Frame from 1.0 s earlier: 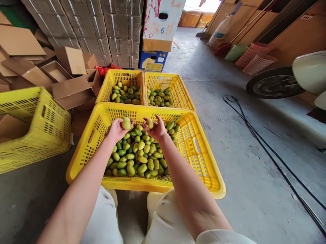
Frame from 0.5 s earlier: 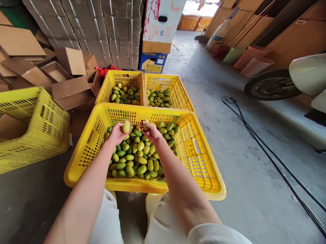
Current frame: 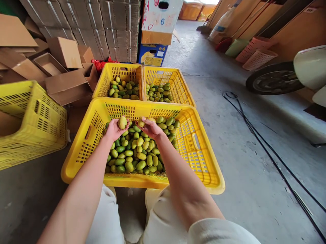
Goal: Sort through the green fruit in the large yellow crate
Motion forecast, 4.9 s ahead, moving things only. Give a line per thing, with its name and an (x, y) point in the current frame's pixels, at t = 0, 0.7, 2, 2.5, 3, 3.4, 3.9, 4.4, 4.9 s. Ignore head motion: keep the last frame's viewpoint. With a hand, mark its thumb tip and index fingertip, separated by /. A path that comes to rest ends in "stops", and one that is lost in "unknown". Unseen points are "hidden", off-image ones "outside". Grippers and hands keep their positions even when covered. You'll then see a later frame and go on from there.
yellow-green oval fruit: (122, 123) (125, 127) (122, 128) (122, 127) (123, 125) (121, 125) (122, 125) (121, 126) (123, 130)
yellow-green oval fruit: (141, 123) (142, 123) (145, 125) (147, 128) (144, 124) (149, 128) (145, 126) (149, 127) (147, 129)
left hand: (120, 120)/(125, 115) (124, 125)/(126, 122) (125, 122)/(125, 122) (126, 121)/(123, 122) (123, 120)/(121, 120) (122, 117)/(119, 120) (122, 118)/(120, 120) (119, 119)/(120, 120) (128, 125)/(126, 122)
right hand: (140, 119)/(141, 117) (139, 123)/(141, 119) (143, 124)/(143, 121) (142, 125)/(144, 123) (145, 123)/(145, 120) (143, 122)/(147, 122) (143, 123)/(145, 122) (147, 124)/(149, 123) (142, 125)/(145, 125)

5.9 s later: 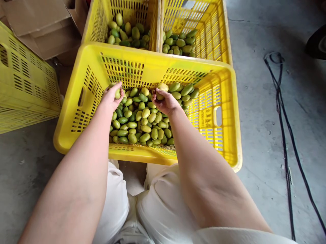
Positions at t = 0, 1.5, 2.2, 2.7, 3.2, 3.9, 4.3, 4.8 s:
left hand: (121, 78)/(117, 81) (118, 80)/(112, 81) (114, 80)/(113, 80) (121, 80)/(115, 83) (113, 78)/(114, 79) (110, 80)/(114, 81) (116, 81)/(115, 82) (116, 81)/(116, 79)

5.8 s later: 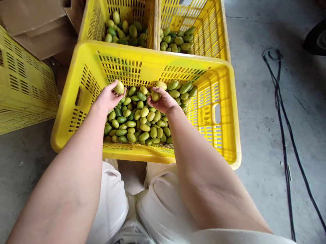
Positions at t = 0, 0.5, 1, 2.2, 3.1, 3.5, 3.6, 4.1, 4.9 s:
yellow-green oval fruit: (119, 87) (116, 88) (119, 91) (115, 94) (114, 85) (116, 84) (116, 86) (113, 84) (107, 87)
yellow-green oval fruit: (156, 95) (154, 93) (145, 86) (146, 84) (148, 86) (146, 83) (145, 85) (143, 82) (150, 84)
left hand: (116, 79)/(117, 80) (116, 75)/(116, 81) (115, 84)/(119, 82) (121, 87)/(118, 82) (112, 79)/(116, 74) (116, 76)/(114, 72) (118, 77)/(115, 74) (109, 79)/(114, 76) (103, 79)/(107, 78)
right hand: (149, 88)/(153, 89) (152, 89)/(153, 85) (143, 82)/(145, 80) (146, 81)/(146, 76) (145, 80)/(150, 78) (133, 71)/(141, 78) (132, 73)/(140, 78) (143, 78)/(143, 72) (145, 79)/(149, 78)

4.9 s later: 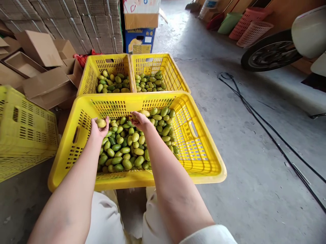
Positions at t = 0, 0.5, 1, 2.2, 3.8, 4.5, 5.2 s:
yellow-green oval fruit: (101, 123) (109, 118) (102, 121) (104, 130) hidden hidden hidden
pale yellow oval fruit: hidden hidden hidden (132, 119) (132, 119) (130, 114) (127, 108)
pale yellow oval fruit: (146, 113) (146, 113) (146, 113) (146, 113) (146, 113) (143, 109) (140, 103)
left hand: (97, 118)/(100, 117) (105, 113)/(108, 113) (98, 115)/(103, 115) (101, 125)/(103, 123) (124, 101)/(121, 87) unknown
right hand: (130, 113)/(132, 112) (131, 105)/(130, 110) unknown

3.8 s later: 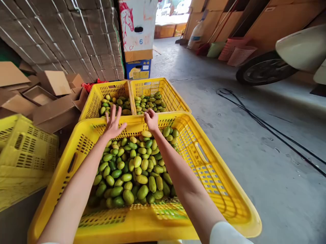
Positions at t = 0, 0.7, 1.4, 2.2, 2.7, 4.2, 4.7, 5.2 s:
pale yellow oval fruit: (133, 140) (131, 135) (127, 130) (117, 129) (109, 133) (112, 149) (114, 148) (116, 149)
pale yellow oval fruit: (147, 134) (144, 130) (140, 125) (143, 134) (148, 138) (141, 146) (137, 148) (141, 151)

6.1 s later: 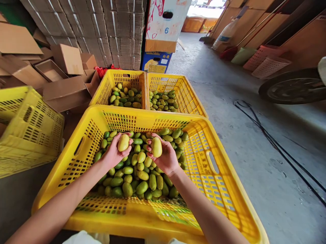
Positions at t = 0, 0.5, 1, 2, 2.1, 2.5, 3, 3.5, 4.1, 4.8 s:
pale yellow oval fruit: (123, 142) (126, 142) (122, 149) (128, 141) (129, 142) (126, 143) (124, 146) (125, 146) (128, 144) (126, 143)
pale yellow oval fruit: (156, 146) (152, 146) (157, 150) (154, 147) (154, 147) (151, 146) (153, 148) (147, 148) (150, 146) (151, 145)
left hand: (125, 133)/(130, 137) (125, 137)/(131, 134) (128, 137)/(126, 140) (125, 137)/(130, 135) (129, 138)/(129, 136) (126, 138)/(129, 135) (133, 141)/(132, 139) (135, 145)/(130, 141) (128, 139)/(132, 137) (125, 138)/(128, 137)
right hand: (158, 140)/(153, 136) (155, 143)/(151, 133) (159, 138)/(150, 141) (153, 140)/(153, 138) (152, 140)/(153, 138) (149, 142)/(150, 135) (144, 146)/(150, 141) (144, 146)/(146, 139) (152, 143)/(150, 138) (154, 143)/(152, 139)

